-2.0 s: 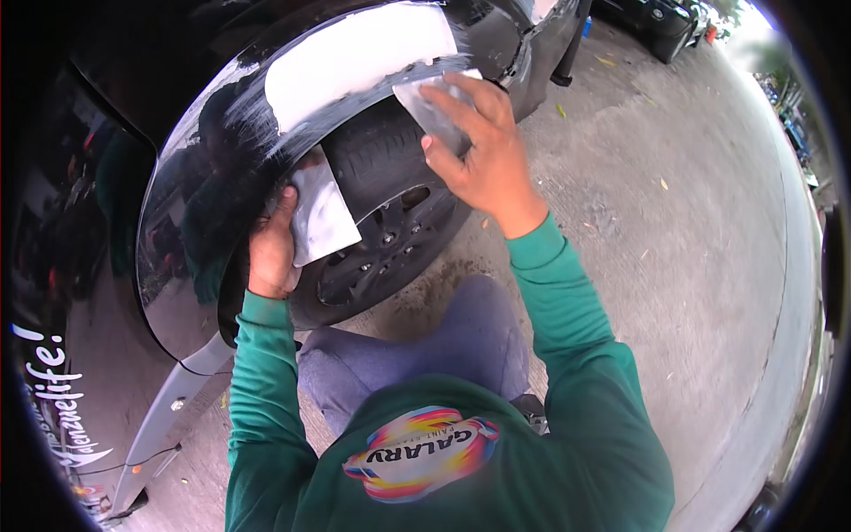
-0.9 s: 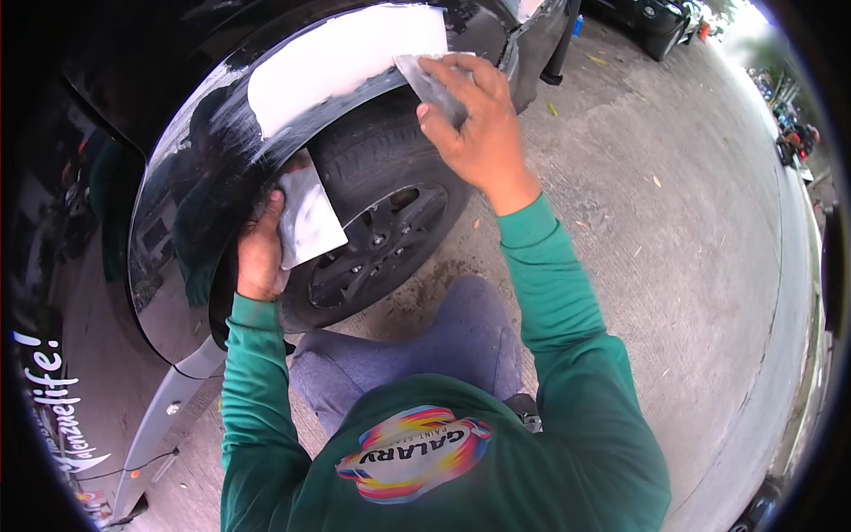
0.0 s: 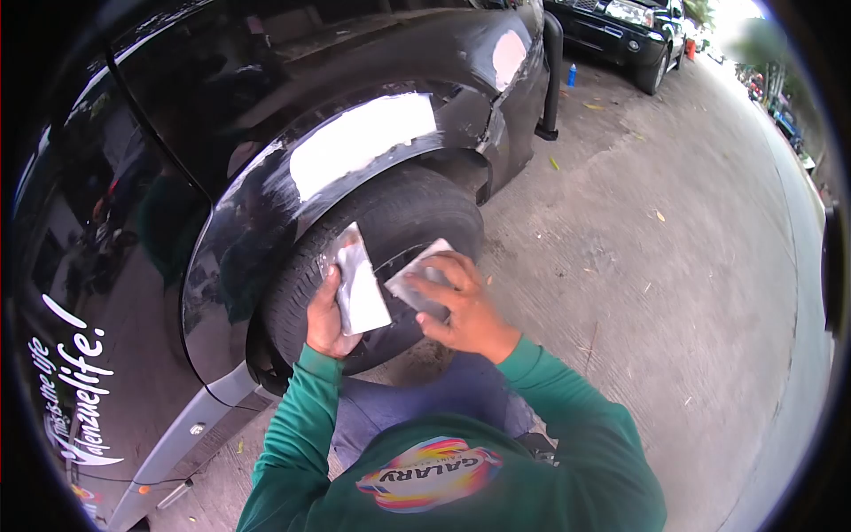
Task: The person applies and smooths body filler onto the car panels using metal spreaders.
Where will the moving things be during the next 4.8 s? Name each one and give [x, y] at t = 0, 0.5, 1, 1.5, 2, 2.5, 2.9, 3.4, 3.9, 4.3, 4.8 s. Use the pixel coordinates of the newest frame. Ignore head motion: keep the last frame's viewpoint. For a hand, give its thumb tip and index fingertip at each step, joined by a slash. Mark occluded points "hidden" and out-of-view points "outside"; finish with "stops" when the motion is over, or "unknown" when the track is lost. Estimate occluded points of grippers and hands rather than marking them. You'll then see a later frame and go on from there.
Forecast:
metal spreader: [359, 282] [340, 298] [330, 301] [338, 298] [349, 299] [343, 305] [334, 307] [342, 291] [338, 305] [328, 304] [336, 295]
metal spreader: [423, 278] [419, 123] [407, 135] [407, 235] [402, 298] [392, 125] [394, 188] [378, 313] [364, 149] [368, 224] [358, 329]
left hand: [326, 265]/[351, 249] [314, 281]/[339, 268] [304, 283]/[328, 271] [309, 283]/[332, 273] [319, 280]/[345, 268] [316, 289]/[338, 272] [310, 293]/[331, 278] [319, 281]/[343, 266] [311, 291]/[335, 272] [302, 290]/[323, 275] [315, 288]/[339, 277]
right hand: [422, 316]/[409, 278] [412, 144]/[408, 104] [397, 157]/[394, 117] [408, 271]/[396, 228] [404, 335]/[388, 300] [382, 149]/[379, 111] [387, 220]/[382, 177] [383, 355]/[360, 320] [358, 179]/[347, 135] [366, 259]/[356, 217] [368, 371]/[341, 336]

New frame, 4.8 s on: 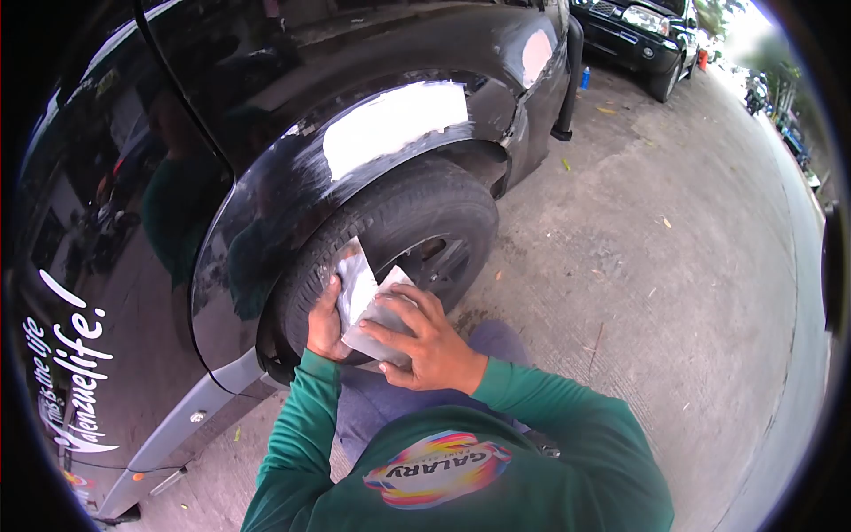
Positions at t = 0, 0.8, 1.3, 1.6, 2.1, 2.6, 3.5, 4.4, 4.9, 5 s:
metal spreader: [354, 282] [355, 300] [354, 289] [363, 280] [335, 282] [325, 280] stops
metal spreader: [382, 317] [505, 225] [425, 270] [416, 290] [451, 242] [402, 214] [385, 203] [416, 198] [418, 174] [416, 190]
left hand: [333, 273]/[358, 263] [328, 278]/[348, 263] [335, 273]/[352, 265] [347, 264]/[365, 256] [312, 265]/[330, 255] [305, 265]/[321, 250] stops
right hand: [389, 361]/[364, 324] [526, 233]/[514, 213] [457, 282]/[427, 258] [421, 321]/[397, 301] [481, 240]/[449, 222] [391, 257]/[394, 201] [364, 238]/[361, 198] [393, 230]/[396, 189] [391, 204]/[397, 162] [395, 221]/[399, 181]

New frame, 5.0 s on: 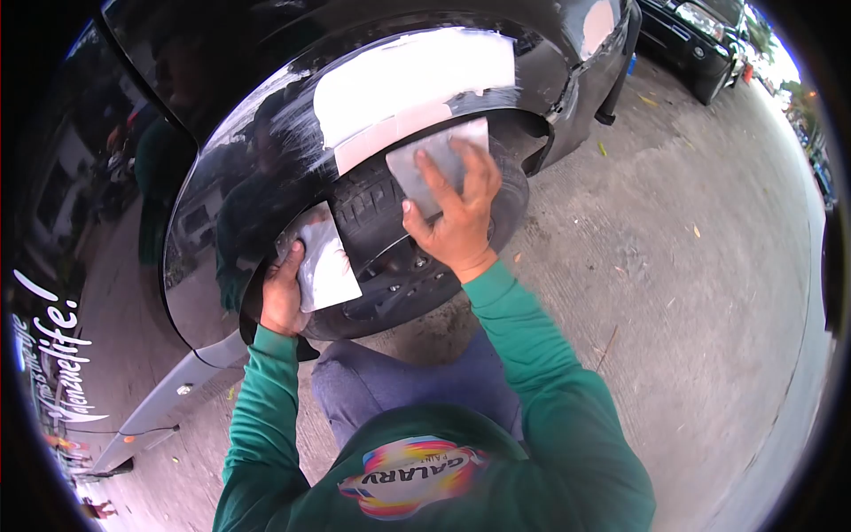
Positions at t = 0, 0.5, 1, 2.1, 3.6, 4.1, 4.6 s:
metal spreader: [323, 259] [324, 258] [354, 247] [351, 227] [351, 228] [351, 227] [381, 227]
metal spreader: [439, 165] [469, 129] [433, 269] [481, 129] [506, 153] [481, 169] [436, 295]
left hand: [298, 238]/[317, 223] [299, 239]/[316, 221] [337, 229]/[356, 218] [319, 200]/[334, 185] [325, 202]/[338, 188] [328, 201]/[340, 186] [361, 213]/[383, 197]
right hand: [409, 200]/[418, 151] [427, 157]/[448, 106] [432, 317]/[414, 271] [451, 158]/[462, 102] [469, 178]/[491, 128] [458, 197]/[468, 152] [430, 349]/[416, 290]

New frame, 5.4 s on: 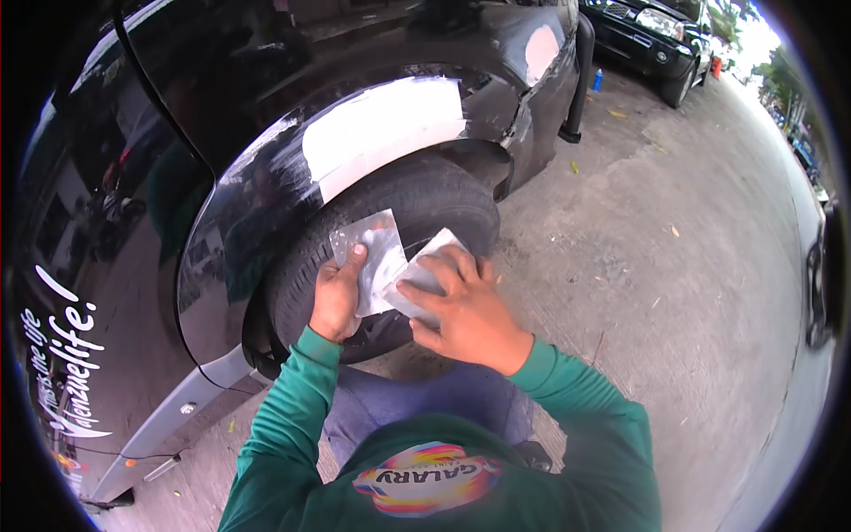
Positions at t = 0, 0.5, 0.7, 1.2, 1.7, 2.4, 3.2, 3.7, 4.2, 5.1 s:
metal spreader: [374, 261] [339, 247] [338, 248] [338, 248] [338, 250] [337, 250] [361, 252] [331, 252] stops
metal spreader: [428, 277] [469, 185] [446, 162] [439, 154] [457, 177] [452, 165] [409, 266] [409, 202] [384, 181] [392, 215]
left hand: [361, 241]/[379, 236] [316, 225]/[319, 210] [313, 226]/[321, 213] [314, 226]/[323, 214] [313, 228]/[321, 216] [312, 228]/[318, 216] [352, 237]/[366, 236] [308, 231]/[310, 218] [307, 233]/[304, 218] [310, 234]/[309, 223]
right hand: [418, 320]/[407, 285] [444, 216]/[454, 164] [419, 188]/[432, 137] [409, 178]/[423, 131] [429, 200]/[447, 156] [422, 184]/[445, 145] [397, 309]/[383, 271] [387, 247]/[380, 198] [363, 213]/[357, 164] [367, 249]/[370, 207]

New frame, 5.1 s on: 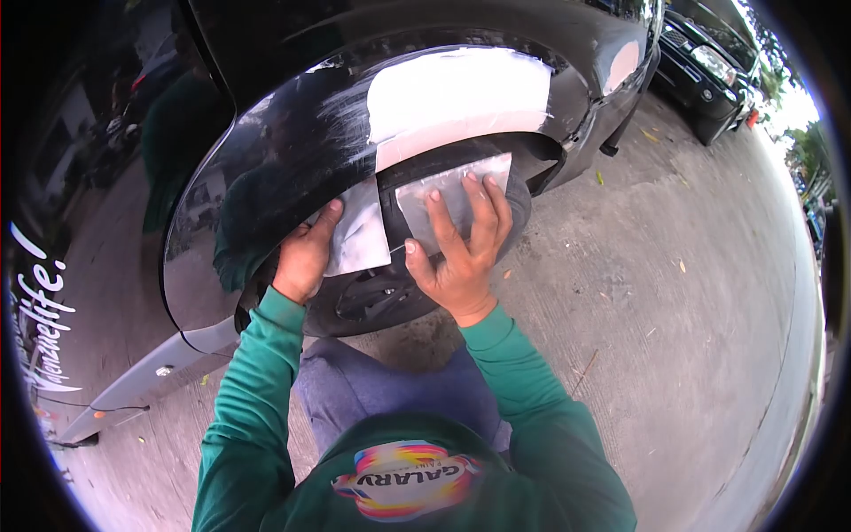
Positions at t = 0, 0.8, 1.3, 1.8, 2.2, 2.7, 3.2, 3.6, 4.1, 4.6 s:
metal spreader: [355, 229] [355, 229] [356, 229] [356, 227] [393, 241] [391, 245] [341, 261] [341, 266] [332, 270] [328, 271]
metal spreader: [452, 203] [453, 209] [485, 151] [462, 233] [427, 307] [482, 309] [569, 162] [534, 136] [491, 135] [415, 158]
left hand: [336, 201]/[335, 186] [333, 197]/[332, 180] [336, 197]/[336, 182] [335, 199]/[334, 182] [373, 228]/[399, 222] [377, 217]/[401, 217] [333, 226]/[361, 222] [325, 230]/[360, 226] [316, 235]/[361, 226] [309, 242]/[358, 200]
right hand: [412, 236]/[429, 189] [418, 242]/[430, 193] [442, 181]/[463, 128] [432, 269]/[443, 221] [412, 360]/[407, 311] [517, 311]/[489, 291] [563, 181]/[585, 146] [513, 151]/[551, 112] [468, 153]/[511, 101] [405, 190]/[437, 118]

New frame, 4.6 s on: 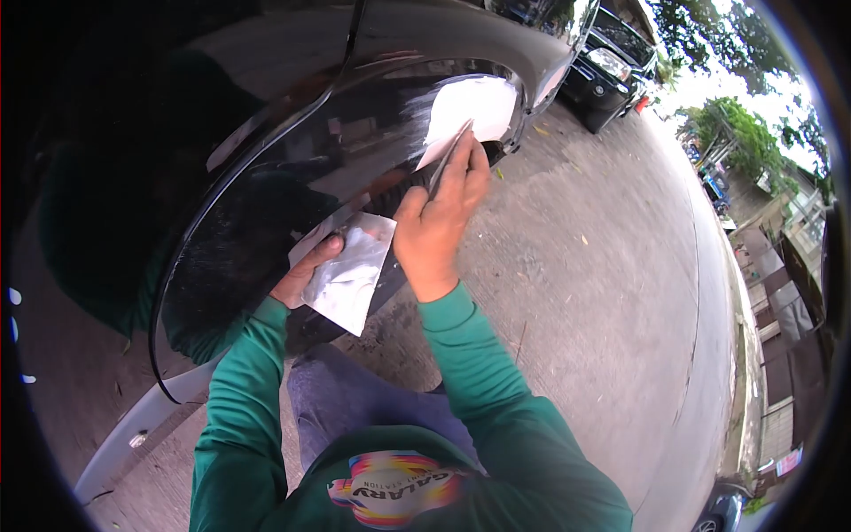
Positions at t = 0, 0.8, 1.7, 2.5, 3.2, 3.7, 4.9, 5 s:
metal spreader: [347, 270] [304, 298] [310, 307] [307, 304] [308, 306] [313, 308] [308, 305] [306, 304]
metal spreader: [448, 160] [479, 200] [480, 146] [417, 190] [506, 139] [495, 138] [416, 189] [422, 196]
left hand: [342, 240]/[359, 200] [296, 274]/[312, 240] [295, 275]/[317, 262] [299, 278]/[314, 236] [291, 274]/[314, 261] [295, 275]/[319, 267] [299, 275]/[314, 235] [296, 275]/[316, 242]
right hand: [429, 187]/[477, 130] [457, 227]/[497, 173] [460, 162]/[500, 118] [395, 230]/[428, 156] [487, 155]/[517, 123] [474, 155]/[511, 117] [402, 227]/[436, 144] [404, 241]/[430, 157]

